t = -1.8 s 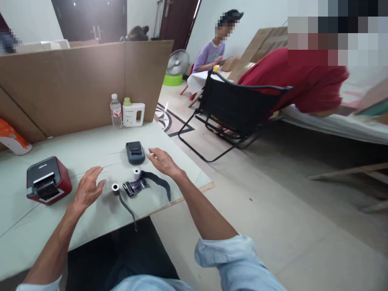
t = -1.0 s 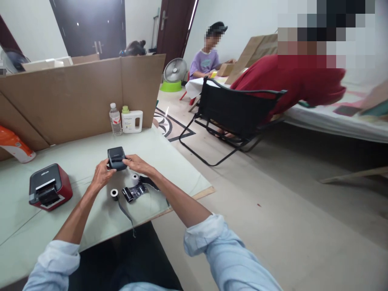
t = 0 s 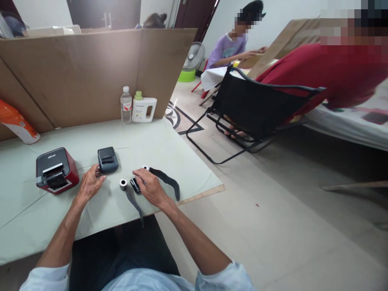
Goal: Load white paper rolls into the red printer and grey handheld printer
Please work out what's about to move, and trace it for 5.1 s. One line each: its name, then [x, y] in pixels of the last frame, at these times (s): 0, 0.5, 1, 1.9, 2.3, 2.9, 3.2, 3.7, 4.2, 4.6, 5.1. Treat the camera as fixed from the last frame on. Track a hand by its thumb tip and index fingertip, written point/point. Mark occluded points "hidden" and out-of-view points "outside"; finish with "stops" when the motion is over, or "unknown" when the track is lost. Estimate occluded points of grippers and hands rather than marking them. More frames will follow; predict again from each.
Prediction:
left hand: [104, 176]/[102, 165] [105, 175]/[101, 164] [102, 169]/[101, 160] [105, 169]/[100, 156] [97, 166]/[99, 159] [97, 161]/[99, 162] [97, 162]/[99, 160] [99, 160]/[98, 151] stops
right hand: [137, 177]/[129, 174] [133, 193]/[125, 180] [146, 181]/[138, 177] [114, 168]/[114, 162] [114, 168]/[114, 164] [113, 168]/[113, 164] [113, 169]/[113, 164] [112, 168]/[113, 162] stops

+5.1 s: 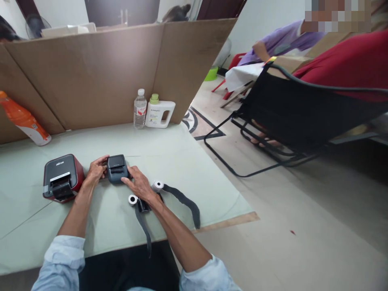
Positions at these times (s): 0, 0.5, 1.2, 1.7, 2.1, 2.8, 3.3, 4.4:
paper roll with dark patterned strip: [142, 205] [142, 205] [142, 205] [142, 205] [142, 205] [142, 205] [142, 205] [150, 198]
white paper roll with short pale strip: hidden hidden hidden hidden hidden [117, 162] [119, 163] [177, 203]
left hand: [108, 168]/[109, 155] [110, 163]/[109, 155] [109, 162]/[108, 153] [108, 154]/[107, 153] [113, 166]/[114, 160] [112, 160]/[116, 160] [115, 158]/[118, 160] [142, 203]/[146, 200]
right hand: [122, 178]/[123, 169] [122, 178]/[122, 169] [122, 178]/[122, 171] [122, 178]/[122, 170] [122, 178]/[122, 170] [122, 177]/[122, 166] [125, 172]/[125, 157] [188, 210]/[179, 207]

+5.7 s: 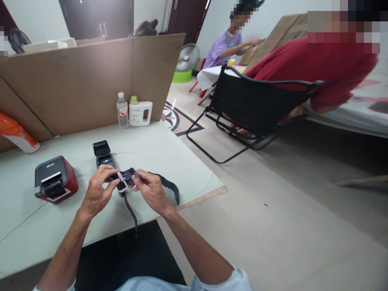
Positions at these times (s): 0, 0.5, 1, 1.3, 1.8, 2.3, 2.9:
grey handheld printer: [105, 162] [105, 162] [105, 162] [105, 162] [102, 166] [101, 167] [100, 169]
paper roll with dark patterned strip: [124, 179] [111, 172] [103, 162] [104, 163] [103, 165] [103, 167] [103, 172]
left hand: [118, 179]/[121, 173] [105, 172]/[110, 168] [100, 163]/[104, 158] [100, 164]/[106, 159] [93, 160]/[95, 150] [96, 158]/[98, 151] [100, 176]/[102, 164]
right hand: [130, 175]/[129, 182] [120, 175]/[111, 175] [110, 165]/[104, 165] [109, 165]/[103, 165] [107, 170]/[105, 171] [107, 174]/[106, 175] [107, 177]/[105, 172]

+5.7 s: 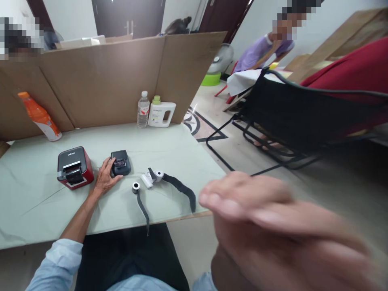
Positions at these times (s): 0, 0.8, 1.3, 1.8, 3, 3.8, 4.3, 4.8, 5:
grey handheld printer: [121, 163] [122, 159] [149, 147] [150, 151] stops
red and black printer: [75, 167] [75, 167] [75, 167] [75, 167] [71, 170] [112, 162] stops
left hand: [121, 175]/[115, 158] [121, 170]/[123, 146] [149, 159]/[149, 136] [146, 155]/[145, 137] [79, 187]/[69, 168] unknown
right hand: [238, 218]/[207, 202] [202, 181]/[195, 178] [207, 181]/[201, 181] [207, 182]/[202, 181] [78, 186]/[77, 167] [120, 174]/[116, 159] [125, 174]/[120, 156] stops

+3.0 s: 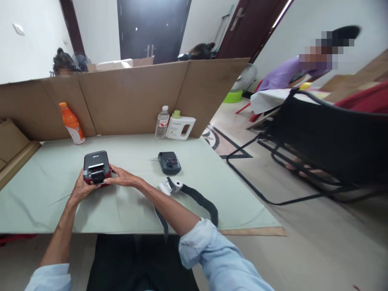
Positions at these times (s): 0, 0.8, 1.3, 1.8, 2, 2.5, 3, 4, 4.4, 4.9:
red and black printer: [97, 168] [135, 164] [135, 164] [136, 163] [136, 163] [137, 163] [136, 163] [139, 160] stops
white paper roll with black strip: hidden hidden hidden hidden hidden hidden hidden [136, 166] [134, 156] [140, 148]
right hand: [102, 182]/[101, 166] [142, 177]/[137, 162] [145, 177]/[141, 161] [146, 176]/[142, 160] [147, 177]/[143, 162] [148, 177]/[142, 164] [147, 178]/[142, 165] [142, 173]/[140, 157] [137, 155]/[133, 156] [154, 141]/[151, 146]

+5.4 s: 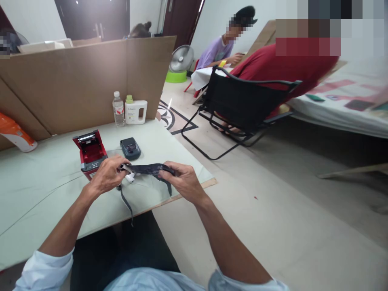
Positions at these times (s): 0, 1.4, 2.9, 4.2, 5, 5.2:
white paper roll with grey strip: [119, 187] [119, 187] [119, 182] [92, 160] [94, 165] [94, 166]
white paper roll with black strip: [125, 168] [136, 172] stops
left hand: [126, 170]/[132, 168] [118, 174]/[125, 169] [122, 185]/[123, 177] [86, 162]/[89, 157] [80, 154]/[78, 148] [79, 148]/[74, 138]
right hand: [158, 170]/[161, 177] [175, 186]/[172, 174] [127, 198]/[129, 200] [104, 169]/[95, 167] [105, 171]/[94, 169] [103, 171]/[93, 170]

